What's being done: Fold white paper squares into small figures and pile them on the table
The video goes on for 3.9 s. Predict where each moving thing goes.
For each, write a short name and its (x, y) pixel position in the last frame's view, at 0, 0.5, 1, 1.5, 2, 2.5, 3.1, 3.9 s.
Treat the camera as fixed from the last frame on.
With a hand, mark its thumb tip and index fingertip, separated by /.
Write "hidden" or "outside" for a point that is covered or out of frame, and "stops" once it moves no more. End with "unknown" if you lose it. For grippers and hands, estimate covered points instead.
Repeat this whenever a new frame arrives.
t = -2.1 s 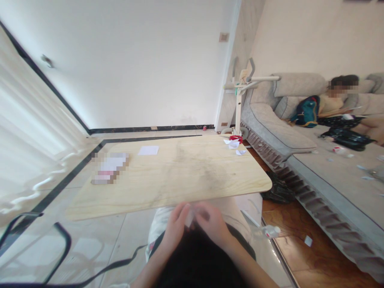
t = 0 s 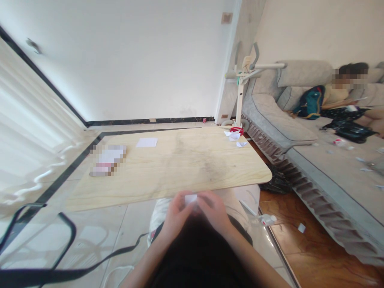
left hand: (197, 201)/(193, 195) (198, 202)/(196, 198) (201, 203)/(200, 209) (198, 203)/(195, 201) (198, 205)/(198, 200) (200, 202)/(197, 198) (198, 202)/(192, 189) (196, 205)/(196, 197)
right hand: (199, 198)/(195, 198) (198, 199)/(196, 200) (200, 199)/(200, 204) (196, 202)/(198, 202) (196, 202)/(194, 198) (198, 199)/(199, 203) (199, 198)/(199, 203) (200, 199)/(200, 199)

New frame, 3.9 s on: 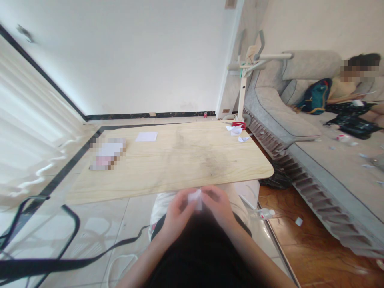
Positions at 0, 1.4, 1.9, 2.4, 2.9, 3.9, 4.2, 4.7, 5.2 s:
left hand: (196, 199)/(196, 192) (197, 201)/(195, 190) (198, 201)/(194, 191) (199, 199)/(193, 188) (200, 199)/(201, 204) (201, 202)/(202, 210) (199, 202)/(201, 209) stops
right hand: (200, 194)/(200, 194) (202, 195)/(201, 197) (202, 193)/(200, 199) (201, 194)/(199, 198) (201, 195)/(200, 199) (204, 194)/(207, 202) (204, 194)/(203, 197) (203, 195)/(201, 199) (202, 194)/(203, 203)

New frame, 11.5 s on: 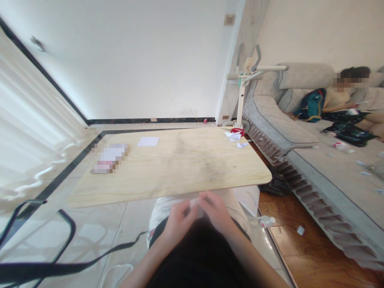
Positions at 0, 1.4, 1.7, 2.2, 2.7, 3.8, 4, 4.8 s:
small folded white paper: (197, 206) (200, 207) (200, 208) (202, 208) (202, 211) (199, 210) (200, 211) (200, 216)
left hand: (196, 204)/(199, 214) (198, 207)/(195, 224) (200, 207)/(195, 225) (199, 210)/(195, 229) (200, 211)/(194, 229) (200, 209)/(195, 228) (200, 210)/(197, 228) (199, 219)/(195, 238)
right hand: (198, 199)/(199, 204) (199, 203)/(200, 211) (199, 206)/(200, 215) (199, 205)/(200, 216) (197, 211)/(199, 218) (199, 206)/(200, 215) (199, 207)/(198, 216) (198, 205)/(204, 218)

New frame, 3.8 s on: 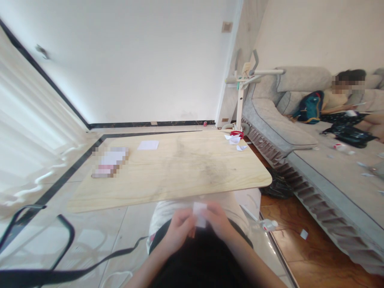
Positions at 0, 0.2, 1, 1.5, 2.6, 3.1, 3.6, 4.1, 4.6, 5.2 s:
small folded white paper: (200, 214) (200, 214) (200, 220) (199, 209) (186, 199) (186, 199) (192, 204) (195, 205) (195, 206) (197, 212)
left hand: (200, 213)/(195, 232) (201, 213)/(197, 232) (199, 223)/(196, 242) (201, 210)/(202, 223) (191, 201)/(193, 211) (190, 200)/(192, 211) (196, 206)/(197, 218) (192, 209)/(191, 225) (190, 207)/(188, 223) (195, 212)/(190, 230)
right hand: (199, 210)/(201, 219) (199, 211)/(199, 220) (199, 209)/(204, 222) (201, 206)/(203, 217) (198, 210)/(189, 199) (199, 210)/(190, 200) (198, 206)/(199, 215) (201, 207)/(205, 218) (199, 207)/(203, 223) (202, 203)/(207, 219)

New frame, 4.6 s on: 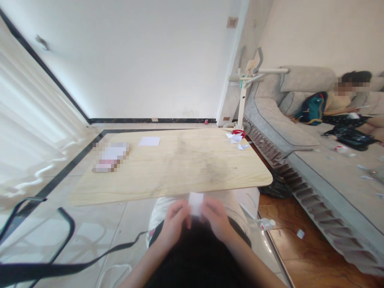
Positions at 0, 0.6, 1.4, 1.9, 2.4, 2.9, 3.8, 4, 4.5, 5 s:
left hand: (190, 204)/(187, 220) (195, 209)/(190, 226) (198, 212)/(200, 206) (201, 213)/(204, 203) (190, 203)/(194, 199) (189, 202)/(192, 206) (187, 204)/(191, 206) (186, 204)/(190, 206) (188, 199)/(191, 201) (188, 199)/(190, 203)
right hand: (199, 205)/(203, 220) (203, 200)/(207, 216) (202, 199)/(205, 212) (201, 199)/(206, 212) (199, 201)/(202, 196) (198, 205)/(198, 208) (196, 208)/(194, 209) (196, 208)/(193, 208) (197, 205)/(194, 203) (197, 206)/(192, 204)

